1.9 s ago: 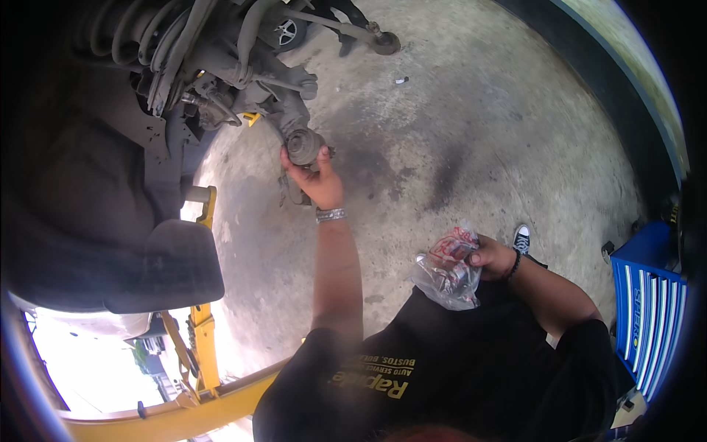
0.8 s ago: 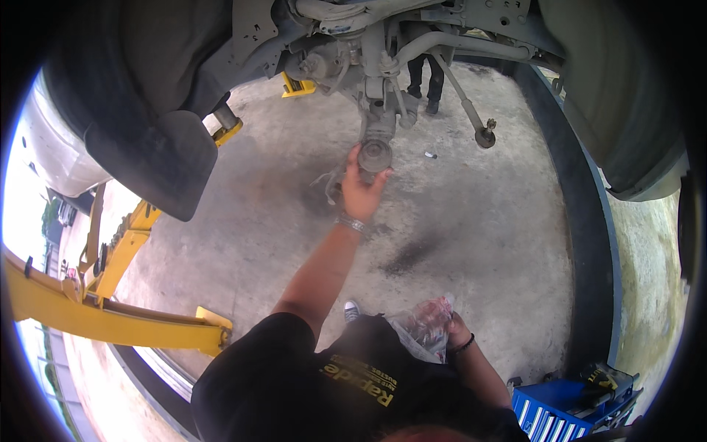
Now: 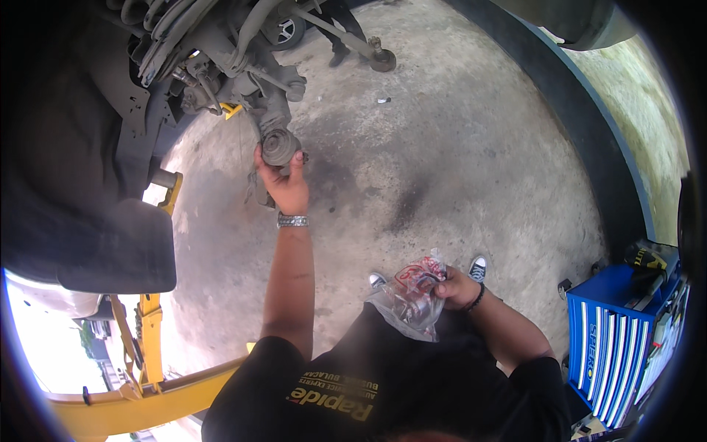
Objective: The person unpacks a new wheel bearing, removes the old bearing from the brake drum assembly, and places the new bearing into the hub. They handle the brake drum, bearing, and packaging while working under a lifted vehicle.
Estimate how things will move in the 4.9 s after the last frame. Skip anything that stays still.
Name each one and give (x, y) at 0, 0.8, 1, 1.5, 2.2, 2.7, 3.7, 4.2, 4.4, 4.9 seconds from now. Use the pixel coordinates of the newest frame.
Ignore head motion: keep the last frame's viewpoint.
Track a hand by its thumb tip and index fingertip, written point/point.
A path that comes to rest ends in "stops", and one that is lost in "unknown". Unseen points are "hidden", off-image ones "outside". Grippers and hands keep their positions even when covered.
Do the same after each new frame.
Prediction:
bearing in clear plastic bag with red print: (413, 296) (415, 301) (415, 299) (407, 284) (423, 273) (398, 267) (333, 246) (356, 236) (355, 229) (337, 230)
left hand: (299, 152)/(260, 142) (298, 152)/(259, 143) (297, 153)/(258, 143) (281, 150)/(253, 143) (371, 268)/(368, 253) (392, 270)/(397, 262) (291, 267)/(305, 225) (312, 225)/(338, 197) (302, 232)/(334, 197) (299, 221)/(323, 208)
right hand: (439, 291)/(404, 277) (441, 296)/(404, 279) (441, 296)/(404, 280) (423, 274)/(394, 270) (435, 281)/(418, 267) (438, 273)/(424, 253) (358, 261)/(353, 224) (357, 220)/(362, 204) (383, 201)/(375, 195) (340, 223)/(344, 199)

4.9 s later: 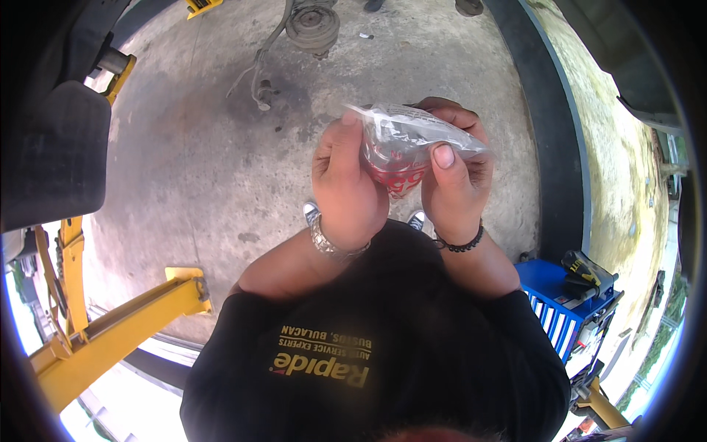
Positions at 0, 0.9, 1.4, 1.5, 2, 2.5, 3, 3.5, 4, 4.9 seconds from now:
bearing in clear plastic bag with red print: (400, 147) (406, 116) (381, 126) (382, 129) (417, 141) (380, 157) (300, 183) (263, 173) (303, 154) (285, 166)
left hand: (331, 121)/(373, 113) (370, 99)/(383, 88) (343, 108)/(359, 103) (349, 112)/(362, 110) (363, 140)/(368, 133) (345, 143)/(381, 137) (268, 178)/(290, 170) (239, 165)/(259, 160) (280, 137)/(300, 139) (264, 148)/(278, 149)
right hand: (432, 140)/(431, 113) (444, 79)/(426, 80) (402, 84)/(396, 77) (404, 84)/(397, 73) (449, 78)/(433, 58) (407, 125)/(398, 100) (306, 46)/(329, 5) (311, 34)/(325, 6) (327, 49)/(322, 4) (322, 51)/outside

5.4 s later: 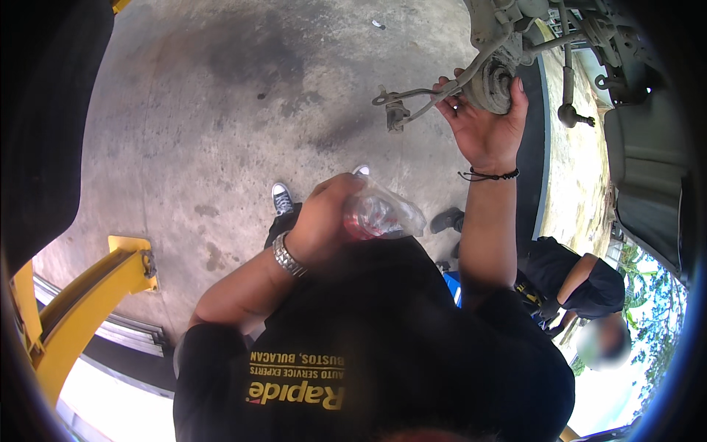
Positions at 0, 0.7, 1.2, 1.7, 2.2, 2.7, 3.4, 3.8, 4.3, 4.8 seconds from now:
bearing in clear plastic bag with red print: (376, 214) (371, 217) (368, 220) (362, 215) (358, 211) (351, 205) (338, 199) (342, 198) (400, 175) (452, 176)
left hand: (355, 181)/(366, 186) (345, 183)/(357, 190) (351, 196)/(354, 198) (338, 186)/(348, 193) (328, 188)/(345, 195) (322, 188)/(340, 194) (307, 176)/(333, 183) (316, 172)/(344, 179) (365, 151)/(380, 148) (419, 143)/(426, 138)
right hand: (523, 83)/(469, 63) (523, 97)/(508, 100) (507, 81)/(489, 106) (450, 81)/(515, 79) (454, 77)/(502, 74) (504, 112)/(487, 79) (470, 72)/(437, 46) (463, 53)/(441, 37) (453, 158)/(415, 132) (485, 168)/(472, 170)

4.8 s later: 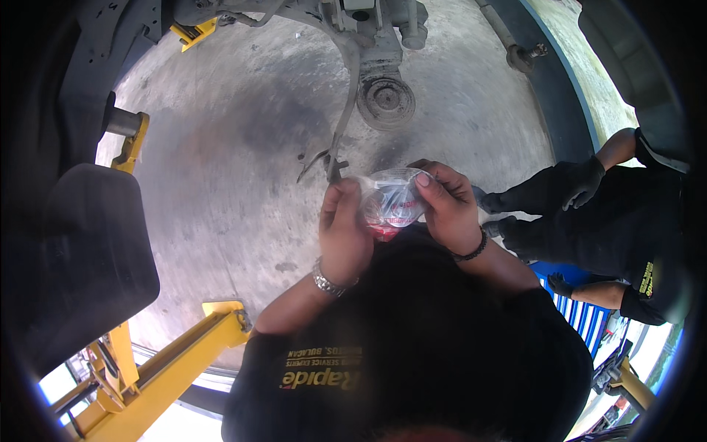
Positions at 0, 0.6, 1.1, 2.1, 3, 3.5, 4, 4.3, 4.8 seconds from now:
bearing in clear plastic bag with red print: (391, 202) (385, 198) (371, 192) (375, 197) (375, 211) stops
left hand: (349, 188)/(362, 177) (379, 216)/(369, 177) (389, 226)/(349, 168) (339, 179)/(354, 172) (329, 196)/(345, 189) (337, 196)/(352, 191) (338, 199)/(358, 195) stops
right hand: (418, 181)/(409, 187) (421, 160)/(413, 153) (400, 206)/(404, 142) (402, 186)/(411, 174) (388, 109)/(364, 114) (391, 111)/(367, 110) (388, 126)/(360, 139) (387, 134)/(359, 148) (390, 123)/(366, 138)

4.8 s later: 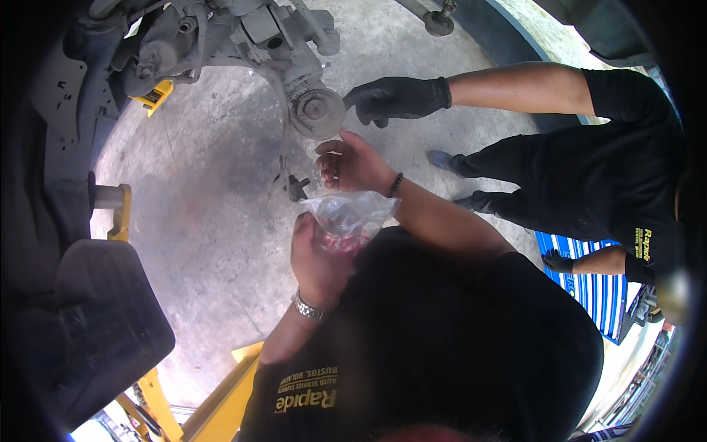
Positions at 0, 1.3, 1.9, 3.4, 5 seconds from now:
bearing in clear plastic bag with red print: (346, 221) (364, 220) (361, 224) (350, 239) (337, 244)
left hand: (302, 216)/(326, 204) (322, 213)/(341, 204) (326, 217)/(341, 212) (311, 231)/(332, 221) (293, 236)/(316, 226)
right hand: (341, 131)/(322, 152) (324, 126)/(315, 136) (324, 123)/(312, 135) (331, 121)/(319, 137) (398, 69)/(411, 32)

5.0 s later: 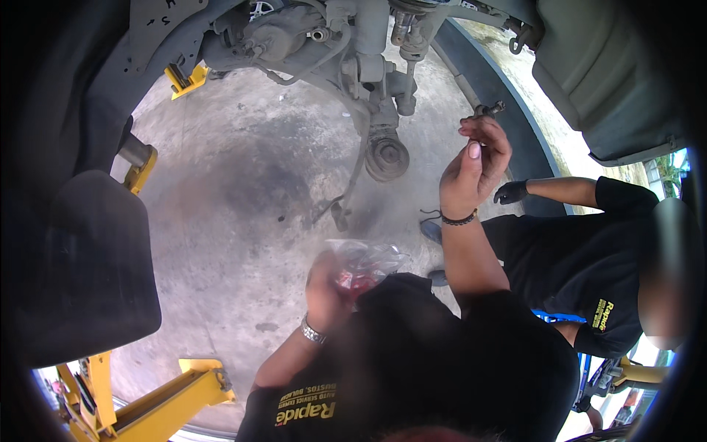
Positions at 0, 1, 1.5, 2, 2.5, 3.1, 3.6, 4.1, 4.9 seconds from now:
bearing in clear plastic bag with red print: (362, 269) (364, 257) (364, 255) (364, 263) (360, 271) (354, 282) (365, 281) (364, 269) (403, 249)
left hand: (325, 252)/(347, 249) (337, 231)/(360, 239) (334, 229)/(357, 234) (335, 236)/(358, 242) (331, 244)/(353, 250) (318, 259)/(340, 264) (332, 256)/(355, 259) (336, 255)/(344, 251) (398, 280)/(378, 228)
right hand: (472, 145)/(486, 123) (355, 183)/(354, 166) (372, 192)/(387, 164) (360, 211)/(367, 171) (355, 216)/(367, 172) (358, 215)/(373, 174) (374, 213)/(376, 187) (387, 254)/(381, 246) (429, 223)/(419, 231)

